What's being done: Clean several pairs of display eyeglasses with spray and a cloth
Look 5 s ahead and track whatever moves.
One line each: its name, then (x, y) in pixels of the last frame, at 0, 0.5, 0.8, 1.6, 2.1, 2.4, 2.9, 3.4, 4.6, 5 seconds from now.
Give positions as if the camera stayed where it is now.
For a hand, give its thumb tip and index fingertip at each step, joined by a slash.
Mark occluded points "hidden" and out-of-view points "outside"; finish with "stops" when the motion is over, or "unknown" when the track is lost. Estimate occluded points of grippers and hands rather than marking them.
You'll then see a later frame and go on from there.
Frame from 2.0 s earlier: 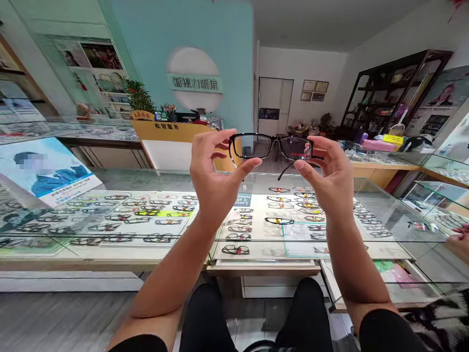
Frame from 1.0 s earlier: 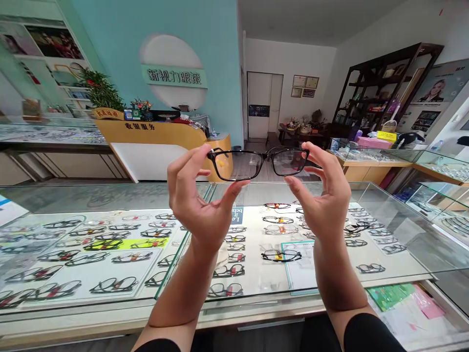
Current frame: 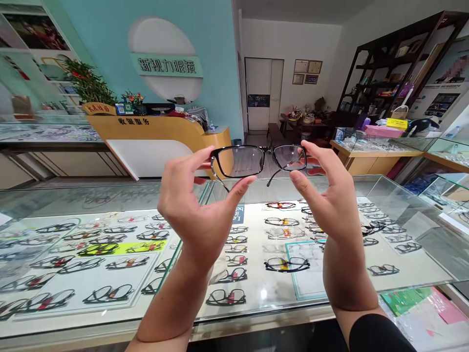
black-framed eyeglasses: (260, 160) (264, 157) (265, 156) (261, 158) (267, 161) (270, 164) (271, 181) (277, 199) (297, 240) (297, 241)
left hand: (257, 182)/(219, 150) (253, 181)/(213, 142) (256, 180)/(216, 138) (258, 180)/(211, 138) (262, 181)/(226, 137) (261, 178)/(236, 136) (271, 194)/(256, 150) (275, 208)/(256, 165) (287, 243)/(284, 241) (290, 242)/(288, 240)
right hand: (291, 175)/(295, 143) (292, 173)/(306, 135) (292, 172)/(309, 137) (309, 163)/(304, 144) (315, 159)/(310, 151) (309, 159)/(301, 154) (277, 179)/(275, 185) (280, 199)/(276, 201) (312, 301)/(328, 327) (328, 283)/(348, 305)

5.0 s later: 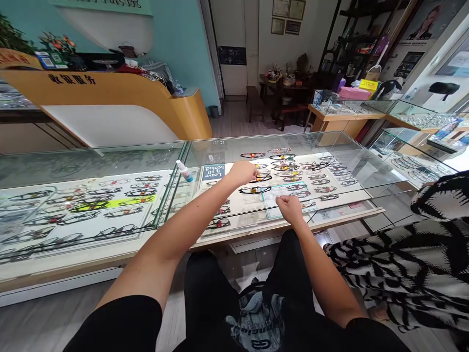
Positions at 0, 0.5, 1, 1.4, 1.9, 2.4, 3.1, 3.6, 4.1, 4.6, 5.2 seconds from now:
clear pink-framed eyeglasses: hidden hidden (255, 168) (255, 167) (226, 169) (211, 184) (211, 184) (210, 184) (219, 106) (219, 108) (216, 105)
dark thin-framed eyeglasses: (317, 167) (317, 167) (317, 167) (317, 167) (317, 167) (314, 162) (252, 166) stops
left hand: (253, 178)/(253, 178) (254, 181)/(252, 181) (254, 172)/(253, 171) (255, 172)/(254, 174) (229, 168)/(228, 172) (210, 186)/(210, 190) (210, 188)/(209, 191) (209, 185)/(209, 188) (217, 108)/(218, 114) (221, 111)/(220, 116) (217, 106)/(215, 113)
right hand: (277, 198)/(288, 206) (278, 191)/(290, 198) (278, 188)/(292, 196) (279, 187)/(292, 196) (316, 165)/(313, 166) (320, 160)/(318, 159) (253, 160)/(253, 159) (249, 156)/(249, 156) (217, 111)/(224, 121) stops

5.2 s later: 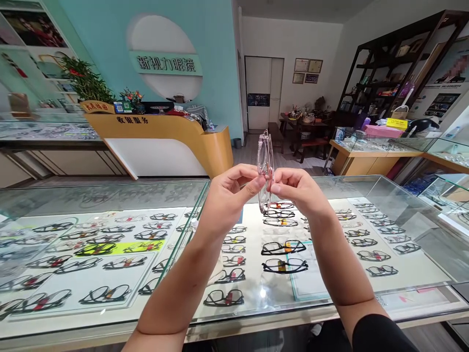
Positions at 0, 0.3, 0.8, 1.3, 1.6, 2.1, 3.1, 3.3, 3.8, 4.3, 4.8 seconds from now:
clear pink-framed eyeglasses: (265, 173) (262, 166) (259, 168) (267, 173) (258, 165) (234, 211) (202, 295) (197, 297) (210, 291) (217, 300) (262, 306)
left hand: (269, 179)/(261, 182) (263, 172)/(256, 176) (258, 175)/(252, 180) (271, 180)/(261, 183) (259, 169)/(253, 175) (239, 220)/(232, 218) (200, 324)/(194, 317) (196, 323)/(190, 316) (213, 315)/(207, 306) (220, 321)/(214, 315) (269, 320)/(261, 310)
right hand: (268, 189)/(273, 193) (268, 179)/(271, 185) (302, 156)/(307, 143) (263, 176)/(267, 184) (274, 172)/(281, 184) (280, 233)/(278, 234) (282, 217)/(283, 213) (284, 214)/(285, 208) (340, 256)/(337, 252) (344, 248)/(338, 243) (266, 340)/(260, 307)

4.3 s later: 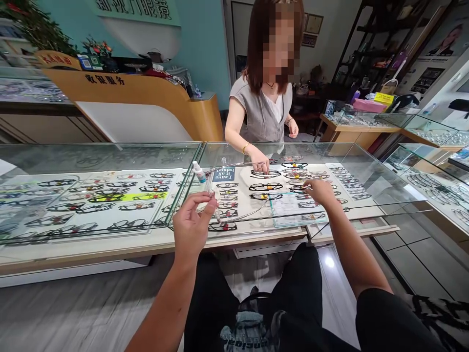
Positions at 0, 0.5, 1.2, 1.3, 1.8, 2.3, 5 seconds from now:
clear pink-framed eyeglasses: (213, 193) (241, 192) (242, 192) (246, 189) (253, 172) (244, 144) (250, 149)
small spray bottle: (199, 173) (199, 173) (199, 173) (199, 173) (200, 173) (216, 145) hidden
left hand: (216, 201)/(212, 202) (245, 195)/(241, 196) (234, 195)/(239, 194) (217, 186)/(219, 181) (209, 175)/(204, 172) (204, 125)/(221, 151) unknown
right hand: (307, 188)/(304, 187) (243, 205)/(240, 195) (239, 200)/(239, 198) (243, 198)/(243, 197) (250, 179)/(248, 181) (242, 146)/(241, 151) (249, 148)/(246, 153)

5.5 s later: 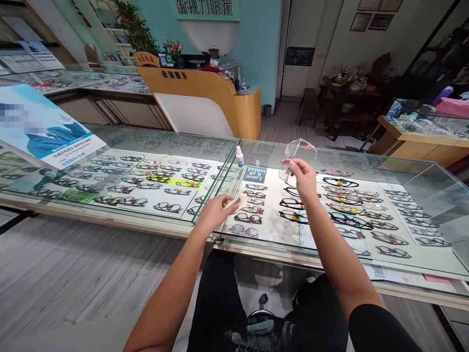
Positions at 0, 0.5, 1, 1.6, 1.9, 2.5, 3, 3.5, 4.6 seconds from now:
beige cleaning cloth: (236, 204) (241, 180) (273, 157) (278, 163) (278, 165) (284, 166) (284, 172) (283, 168) (283, 166)
left hand: (238, 204)/(232, 201) (242, 172)/(239, 173) (274, 157)/(267, 155) (274, 155)/(271, 160) (279, 158)/(275, 163) (281, 159)/(281, 167) (292, 172)/(292, 173) (295, 173)/(291, 171) (289, 176)/(290, 170)

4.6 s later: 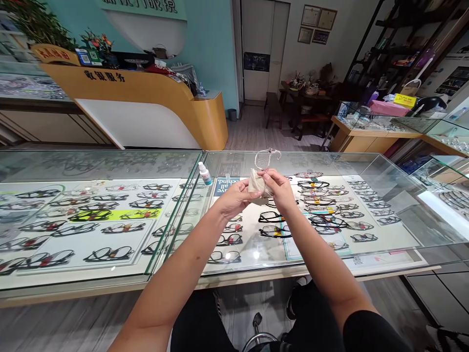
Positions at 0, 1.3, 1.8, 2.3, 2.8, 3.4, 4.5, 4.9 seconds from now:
clear pink-framed eyeglasses: (264, 170) (269, 168) (265, 170) (262, 170) (261, 172) (270, 169) (253, 184) (249, 189)
beige cleaning cloth: (257, 184) (257, 183) (259, 186) (256, 188) (253, 186) (250, 180) (245, 172) (238, 172)
left hand: (265, 194)/(265, 185) (250, 173)/(249, 172) (265, 183)/(263, 182) (270, 188)/(265, 185) (262, 179)/(263, 179) (246, 168)/(254, 174) (254, 177)/(249, 173) (249, 171)/(243, 173)
right hand: (263, 175)/(257, 176) (269, 170)/(263, 171) (267, 173)/(260, 173) (264, 174)/(258, 174) (261, 177)/(257, 181) (271, 170)/(265, 173) (255, 185)/(251, 189) (247, 192)/(240, 195)

